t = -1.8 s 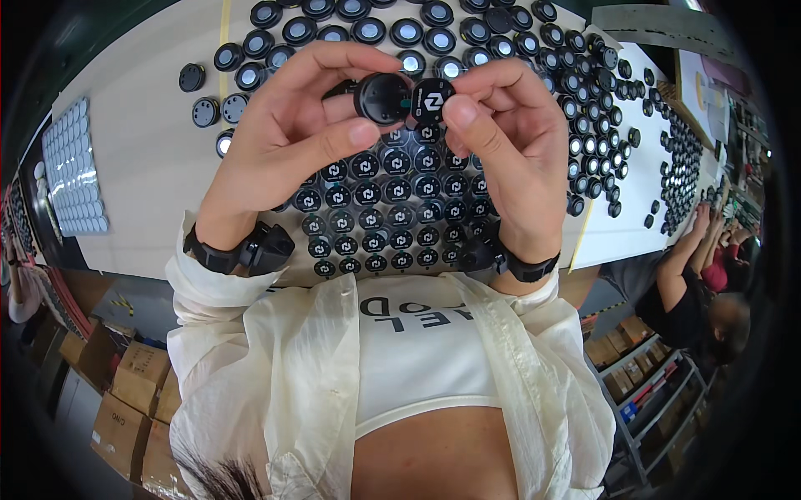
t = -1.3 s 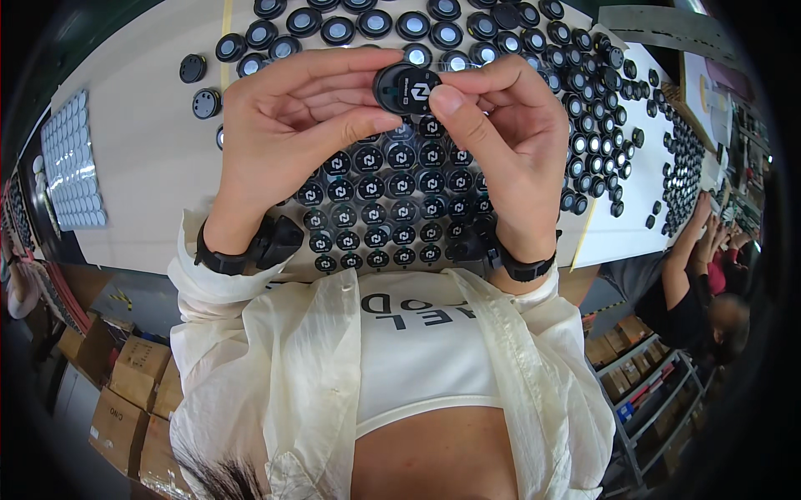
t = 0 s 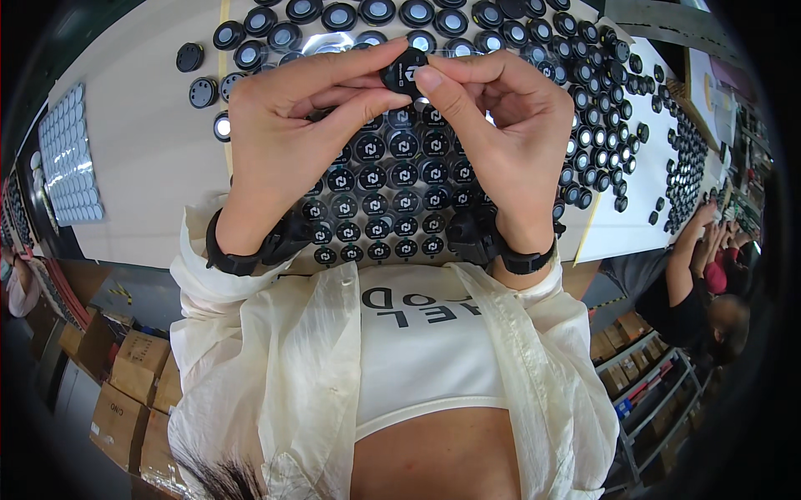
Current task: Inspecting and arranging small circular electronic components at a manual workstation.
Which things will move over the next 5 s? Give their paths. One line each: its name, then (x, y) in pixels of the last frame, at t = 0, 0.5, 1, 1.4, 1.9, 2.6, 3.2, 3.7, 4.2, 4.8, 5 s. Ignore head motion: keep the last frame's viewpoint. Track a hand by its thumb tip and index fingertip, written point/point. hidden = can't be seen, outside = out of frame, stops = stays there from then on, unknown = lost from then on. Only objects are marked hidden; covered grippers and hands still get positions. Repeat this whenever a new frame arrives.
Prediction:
round black component: (190, 56) (190, 56) (190, 56) (177, 62) (220, 62) (298, 72) (353, 69) (354, 76) (353, 71) outside hidden
round black logo sticker: hidden hidden hidden hidden (349, 52) (351, 77) (384, 74) (368, 74) (361, 70) outside hidden
clear sheet of logo stickers: (405, 181) (405, 181) (405, 181) (389, 154) (386, 150) (381, 158) (390, 150) stops
left hand: (384, 100)/(391, 42) outside outside (178, 82)/(188, 41) (304, 86)/(333, 36) (296, 87)/(324, 35) (340, 107)/(341, 40) (350, 107)/(341, 46) (349, 105)/(340, 46) (277, 8)/outside outside
right hand: (424, 78)/(431, 73) (406, 100)/(409, 39) (424, 103)/(418, 61) (418, 118)/(416, 80) (361, 56)/(361, 37) (372, 83)/(369, 66) (395, 74)/(404, 55) (380, 76)/(394, 66) (372, 77)/(383, 70) (540, 69)/(493, 34) (562, 83)/(537, 69)

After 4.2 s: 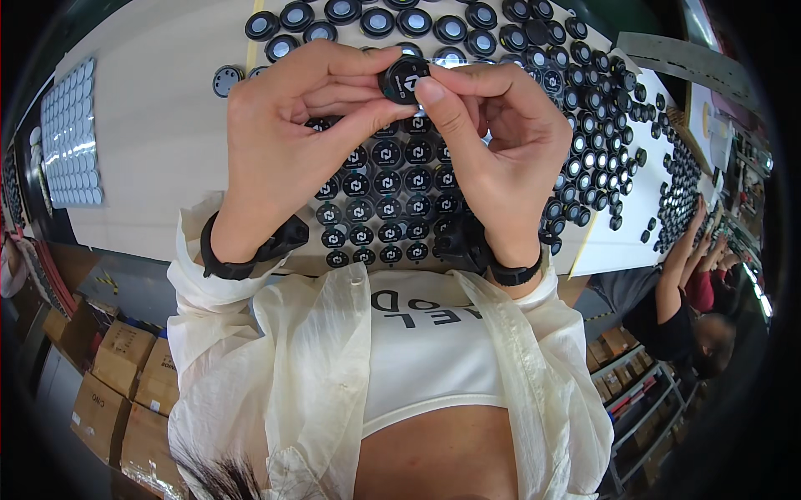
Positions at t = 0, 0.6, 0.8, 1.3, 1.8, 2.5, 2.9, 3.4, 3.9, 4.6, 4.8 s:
round black component: (404, 80) outside hidden hidden hidden hidden hidden hidden hidden hidden hidden
round black component: (228, 81) (228, 81) (228, 81) (228, 81) (225, 81) hidden hidden (316, 90) (378, 87) (391, 85) (391, 86)
round black logo sticker: (409, 80) outside hidden hidden hidden hidden hidden hidden hidden hidden hidden
round black logo sticker: hidden hidden hidden hidden (348, 64) (359, 64) (367, 96) (413, 132) (412, 95) (404, 85) (402, 85)
clear sheet of logo stickers: (418, 176) (418, 176) (418, 176) (418, 176) (418, 176) (399, 156) (400, 163) (404, 172) stops
left hand: (393, 112)/(392, 54) (336, 5)/outside outside outside (234, 100)/(228, 60) (305, 110)/(330, 59) (310, 107)/(336, 60) (306, 130)/(332, 67) (371, 126)/(384, 47) (375, 117)/(388, 49) (373, 120)/(391, 51)
right hand: (421, 88)/(431, 83) (574, 104)/(543, 70) (590, 118)/(574, 105) (581, 115)/(573, 112) (488, 229)/(487, 187) (361, 62)/(364, 46) (373, 77)/(381, 63) (417, 142)/(426, 113) (424, 107)/(433, 70) (421, 92)/(423, 66) (420, 91)/(422, 68)

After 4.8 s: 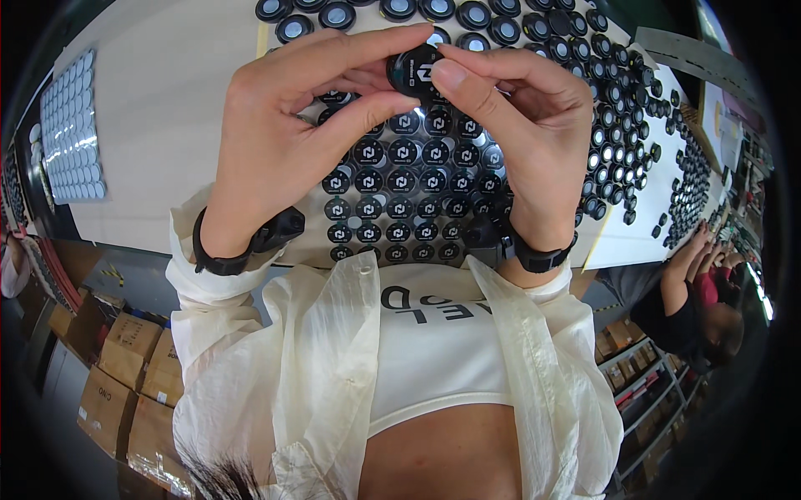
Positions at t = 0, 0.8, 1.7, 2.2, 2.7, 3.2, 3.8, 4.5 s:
round black component: (273, 7) (273, 7) (273, 7) (273, 7) (285, 87) (290, 102) (279, 77) (416, 67)
round black logo sticker: (327, 57) (327, 57) (327, 57) (327, 57) (327, 57) (326, 62) (403, 150) (447, 74)
left hand: (391, 107)/(411, 34) (396, 104)/(416, 34) outside outside (276, 100)/(290, 58) (294, 117)/(299, 80) (249, 73)/(311, 45) (401, 101)/(411, 31)
right hand: (444, 78)/(445, 53) (439, 71)/(442, 56) (441, 55)/(452, 49) (426, 92)/(425, 61) (343, 73)/(345, 50) (341, 61)/(347, 47) (418, 152)/(425, 140) (462, 92)/(470, 48)

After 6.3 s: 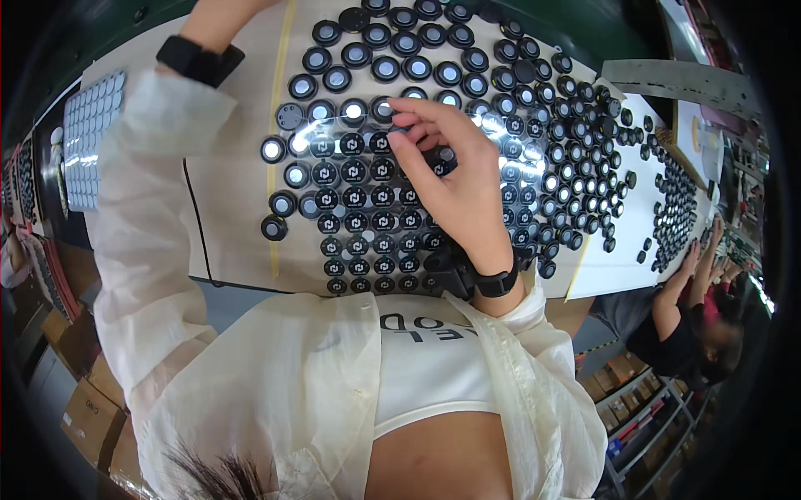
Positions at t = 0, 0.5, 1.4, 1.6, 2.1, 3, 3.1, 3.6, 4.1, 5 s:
round black component: (354, 19) (347, 20) (354, 168) (364, 154) (389, 139) (396, 140) (397, 140) (390, 117) hidden hidden
round black component: (325, 32) (325, 32) (325, 32) (325, 32) (325, 32) (325, 32) (325, 32) (325, 32) (325, 32) (318, 166)
round black logo sticker: hidden hidden (390, 173) (422, 165) (410, 142) (403, 141) (402, 140) (390, 116) hidden hidden
left hand: outside (352, 25)/outside (347, 178)/(366, 144) (350, 180)/(373, 131) (382, 169)/(392, 106) (389, 169)/(403, 109) (389, 166)/(403, 107) (373, 120)/(390, 81) outside (313, 181)/(329, 149)
right hand: (400, 139)/(400, 102) (397, 151)/(399, 133) (412, 173)/(415, 164) (428, 178)/(438, 162) (422, 154)/(425, 121) (412, 151)/(413, 132) (412, 150)/(414, 133) (399, 148)/(405, 113) (426, 146)/(432, 112) (367, 142)/(371, 127)

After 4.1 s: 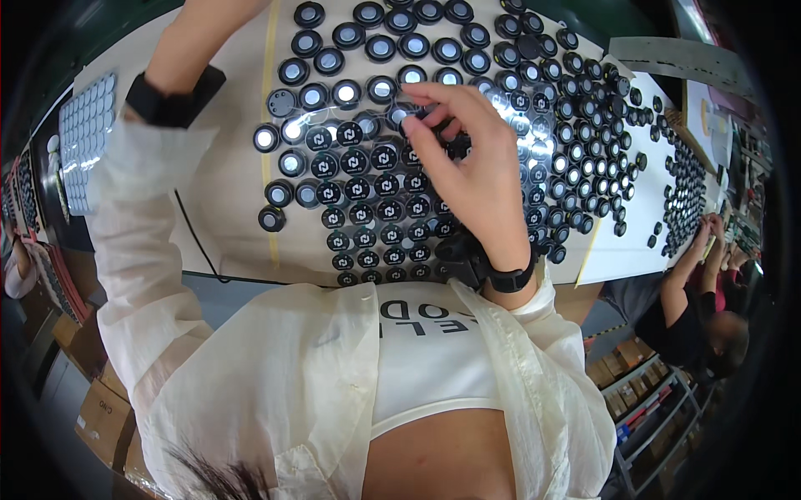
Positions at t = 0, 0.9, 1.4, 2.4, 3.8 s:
round black component: (309, 15) (321, 152) (327, 154) (383, 123) (382, 115)
round black logo sticker: hidden (349, 129) (340, 164) (386, 125) (382, 117)
left hand: outside (306, 171)/(320, 136) (307, 167)/(318, 134) (352, 145)/(371, 98) (356, 139)/(368, 89)
right hand: (421, 125)/(424, 89) (360, 126)/(362, 110) (363, 151)/(364, 142) (400, 130)/(401, 112) (385, 126)/(395, 112)

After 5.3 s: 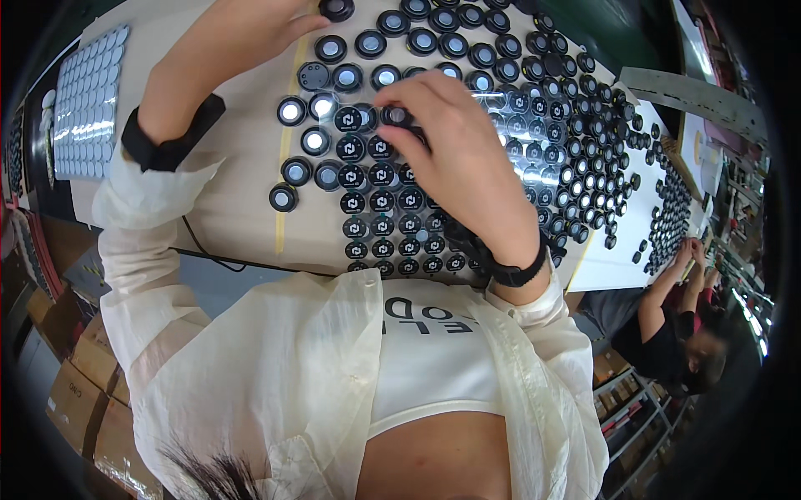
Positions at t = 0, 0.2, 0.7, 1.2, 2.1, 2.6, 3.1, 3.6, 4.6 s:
round black component: (335, 7) (318, 71) (315, 141) (315, 139) (403, 115) (413, 117) (416, 112) (412, 107) hidden
round black logo sticker: (348, 119) (348, 119) (347, 120) (350, 123) (428, 126) (429, 117) (421, 114) (413, 108) hidden
left hand: (319, 27)/outside (295, 84)/(322, 43) (299, 156)/(314, 120) (302, 153)/(312, 119) (385, 147)/(400, 85) (392, 146)/(412, 87) (394, 144)/(414, 84) (386, 125)/(405, 74) (298, 65)/(339, 42)
right hand: (393, 129)/(389, 101) (363, 126)/(359, 101) (358, 119)/(363, 102) (358, 119)/(361, 107) (442, 142)/(449, 108) (444, 127)/(441, 99) (432, 126)/(433, 101) (420, 120)/(426, 98) (462, 127)/(462, 99)

